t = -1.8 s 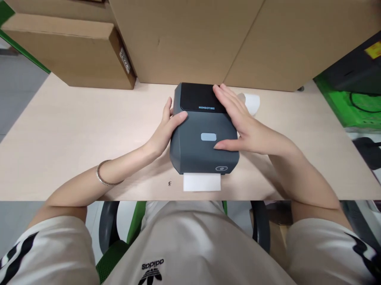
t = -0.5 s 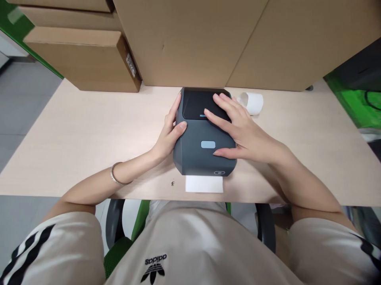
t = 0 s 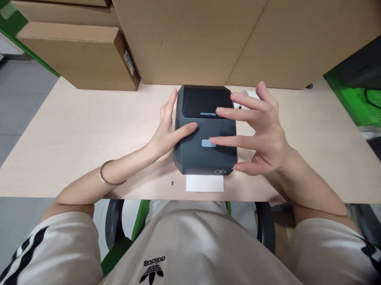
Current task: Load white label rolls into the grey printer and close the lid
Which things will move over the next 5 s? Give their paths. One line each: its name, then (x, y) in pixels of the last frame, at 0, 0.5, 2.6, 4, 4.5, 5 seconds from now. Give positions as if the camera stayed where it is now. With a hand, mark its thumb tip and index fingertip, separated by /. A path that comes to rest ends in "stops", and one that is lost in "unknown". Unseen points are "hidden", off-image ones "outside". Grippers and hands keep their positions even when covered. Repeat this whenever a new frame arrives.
grey printer's hinged lid: (206, 129) (207, 130) (207, 40) (212, 44) stops
large white label roll: hidden hidden (202, 121) hidden (235, 119) (238, 119)
left hand: (191, 128)/(182, 91) (203, 147)/(188, 94) (180, 133)/(179, 104) (181, 131)/(180, 101) stops
right hand: (225, 167)/(205, 144) (219, 154)/(209, 149) (214, 43)/(200, 58) unknown

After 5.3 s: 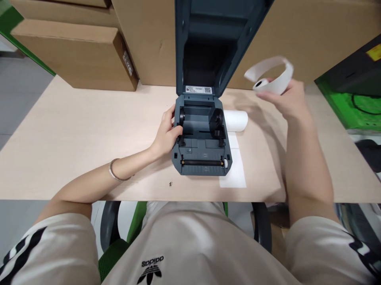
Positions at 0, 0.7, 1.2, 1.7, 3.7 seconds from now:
grey printer's hinged lid: (211, 44) (211, 44) (211, 44) (211, 44) (204, 130)
small white paper roll: (269, 82) (196, 123) (189, 133) (187, 132) hidden
left hand: (179, 132)/(178, 102) (179, 132)/(178, 103) (182, 133)/(179, 103) (184, 134)/(179, 103) (185, 113)/(182, 95)
right hand: (250, 93)/(254, 87) (198, 135)/(194, 135) (208, 155)/(201, 157) (205, 157)/(195, 144) (214, 162)/(200, 144)

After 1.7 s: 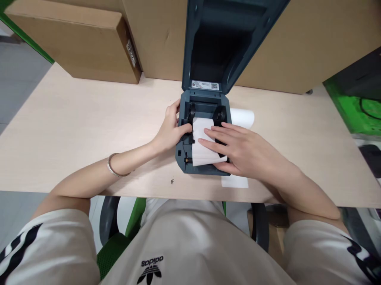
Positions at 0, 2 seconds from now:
grey printer's hinged lid: (221, 41) (209, 129)
left hand: (187, 131)/(184, 99) (191, 109)/(188, 90)
right hand: (209, 156)/(199, 142) (218, 162)/(205, 143)

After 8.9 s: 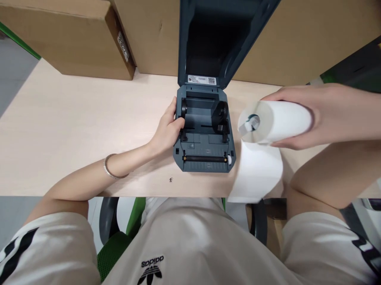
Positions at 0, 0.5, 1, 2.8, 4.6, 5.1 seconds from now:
large white label roll: (277, 123) (205, 108) (200, 112) (204, 115) stops
right hand: (264, 142)/(258, 113) (209, 124)/(201, 103) (199, 127)/(196, 111) unknown

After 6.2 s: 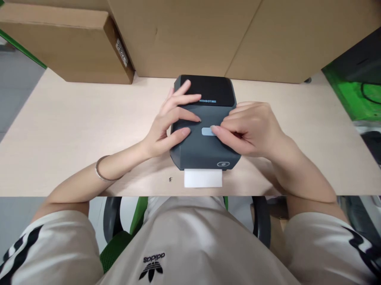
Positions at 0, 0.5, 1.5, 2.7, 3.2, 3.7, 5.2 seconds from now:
grey printer's hinged lid: (206, 121) (205, 122) (205, 123) (223, 95) (217, 62) (212, 29) (211, 21)
large white label roll: (200, 114) (200, 114) (200, 114) (200, 114) (200, 114) (200, 114) (235, 82)
left hand: (187, 137)/(197, 121) (182, 142)/(201, 132) (193, 165)/(203, 140) (217, 165)/(232, 122) unknown
right hand: (212, 126)/(244, 136) (211, 123)/(220, 147) (224, 140)/(224, 152) (258, 143)/(242, 122) (237, 132)/(238, 142) (231, 142)/(240, 157) (227, 113)/(227, 71)

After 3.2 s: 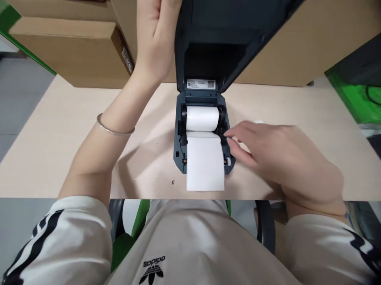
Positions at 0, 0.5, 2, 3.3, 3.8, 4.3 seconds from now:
grey printer's hinged lid: (220, 69) (215, 38) (214, 32) stops
large white label roll: (202, 119) (202, 119) (238, 89) (239, 114) stops
small white paper roll: (252, 125) (252, 125) (252, 125) (256, 125) (319, 134) hidden
right hand: (239, 137)/(240, 146) (234, 146)/(243, 161) (230, 118)/(230, 77) (251, 130)/(246, 124) (293, 137)/(283, 133) unknown

